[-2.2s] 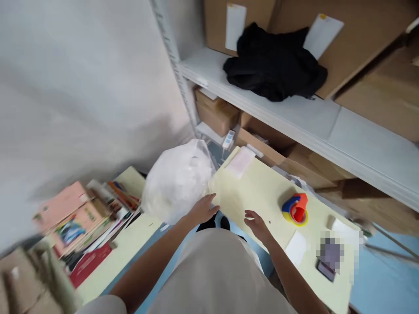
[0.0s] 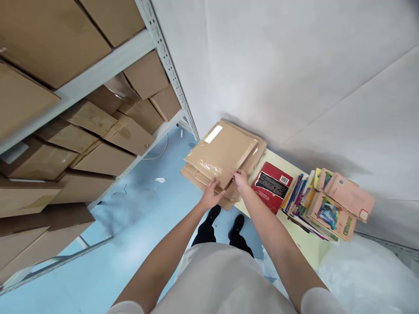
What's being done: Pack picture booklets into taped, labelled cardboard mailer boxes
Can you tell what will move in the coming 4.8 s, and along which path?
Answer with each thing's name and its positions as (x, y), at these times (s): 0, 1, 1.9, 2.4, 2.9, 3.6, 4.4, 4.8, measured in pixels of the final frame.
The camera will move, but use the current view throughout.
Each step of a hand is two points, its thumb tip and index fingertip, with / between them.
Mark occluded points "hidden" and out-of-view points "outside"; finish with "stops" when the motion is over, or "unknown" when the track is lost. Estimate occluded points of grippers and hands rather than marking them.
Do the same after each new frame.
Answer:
small brown cardboard mailer box: (221, 154) (239, 185) outside outside outside outside outside outside
left hand: (224, 191)/(220, 180) (210, 179)/(211, 170) outside outside outside outside outside outside
right hand: (231, 169)/(232, 169) (312, 247)/(323, 237) outside unknown

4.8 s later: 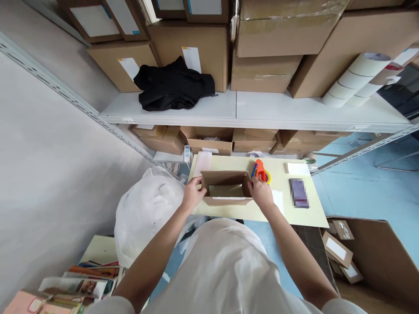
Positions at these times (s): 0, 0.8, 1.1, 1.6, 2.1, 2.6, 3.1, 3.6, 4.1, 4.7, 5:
left hand: (202, 188)/(204, 178) (210, 193)/(213, 191) (210, 200)/(209, 193) (208, 194)/(210, 193) (209, 194)/(201, 178) (208, 189)/(208, 176) (212, 184)/(211, 174) (215, 191)/(217, 179) (222, 195)/(218, 181) (222, 192)/(219, 178) (233, 200)/(230, 182)

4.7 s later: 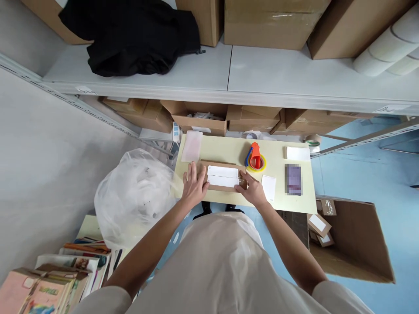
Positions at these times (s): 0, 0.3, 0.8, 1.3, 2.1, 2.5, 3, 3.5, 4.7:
small brown cardboard mailer box: (219, 176) (221, 175) (220, 173) (217, 177) (212, 186) (212, 186) (212, 186) (216, 180) (219, 172)
orange and blue tape dispenser: (255, 159) (255, 159) (255, 155) (249, 159) (232, 170) (231, 172) (240, 177) (240, 179) (263, 176)
left hand: (208, 182)/(206, 166) (220, 190)/(218, 172) (216, 186)/(211, 170) (215, 190)/(212, 172) (205, 168)/(207, 161) (212, 166)/(211, 172) (183, 170)/(182, 175) (197, 173)/(199, 174) (204, 188)/(210, 160)
right hand: (237, 186)/(240, 172) (237, 186)/(240, 170) (247, 160)/(250, 158) unknown

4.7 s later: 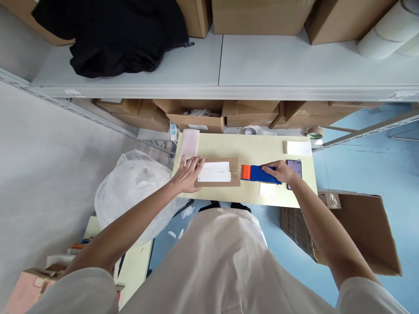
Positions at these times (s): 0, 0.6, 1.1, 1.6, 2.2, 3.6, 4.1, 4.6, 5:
small brown cardboard mailer box: (214, 172) (220, 170) (216, 175) (213, 171) (205, 174) (218, 176) (217, 178) (211, 180) (222, 174)
orange and blue tape dispenser: (261, 174) (273, 176) (266, 179) (261, 162) stops
left hand: (201, 188)/(206, 159) (239, 186)/(245, 163) (241, 188)/(243, 178) (238, 186)/(242, 156) (196, 176)/(183, 158) (204, 188)/(200, 172) (190, 171)/(190, 164) (199, 183)/(196, 177) (206, 186)/(200, 165)
right hand: (264, 168)/(261, 171) (273, 168)/(269, 170) (252, 180)/(255, 183) (257, 170)/(259, 158) (228, 184)/(235, 164) (241, 194)/(240, 184) (250, 179)/(257, 168) unknown

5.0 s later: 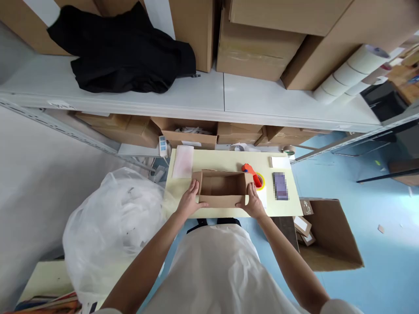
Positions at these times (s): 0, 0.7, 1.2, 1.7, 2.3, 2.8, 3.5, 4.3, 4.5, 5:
small brown cardboard mailer box: (223, 188) (227, 179) (223, 183) (224, 184) (225, 191) (230, 189) (225, 179) (223, 183) (220, 181) (221, 188)
pale pink booklet: (183, 162) (183, 162) (185, 160) (198, 168) (224, 182) (224, 185) (221, 181) (221, 181) (221, 181) hidden
left hand: (206, 203)/(199, 181) (191, 183)/(187, 176) (182, 168)/(175, 164) unknown
right hand: (236, 203)/(248, 182) (239, 195)/(249, 176) (237, 196)/(248, 177) (236, 193)/(247, 177) (236, 192)/(246, 177) (239, 189)/(247, 176) (238, 173)/(238, 156) (238, 191)/(234, 183) (236, 183)/(240, 167) (239, 188)/(234, 185)

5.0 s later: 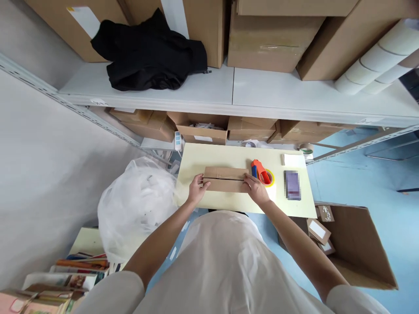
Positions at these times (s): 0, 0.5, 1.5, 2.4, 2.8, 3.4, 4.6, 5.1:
small brown cardboard mailer box: (227, 180) (227, 177) (221, 183) (220, 183) (220, 183) (223, 178) (224, 171) (215, 169)
orange and blue tape dispenser: (262, 174) (261, 172) (250, 171) (248, 171) (251, 174) (247, 174) (256, 180) (243, 178)
left hand: (209, 182)/(203, 173) (216, 188)/(219, 173) (215, 195)/(219, 176) (225, 170)/(229, 172) (199, 170)/(197, 175) (207, 175)/(206, 175) (208, 189)/(208, 162) (234, 189)/(230, 162)
right hand: (246, 183)/(241, 179) (256, 178)/(254, 175) (248, 164)/(254, 174) (248, 163)/(256, 174) (247, 166)/(257, 176) (244, 165)/(256, 176) (258, 168)/(267, 177) (246, 164)/(257, 172)

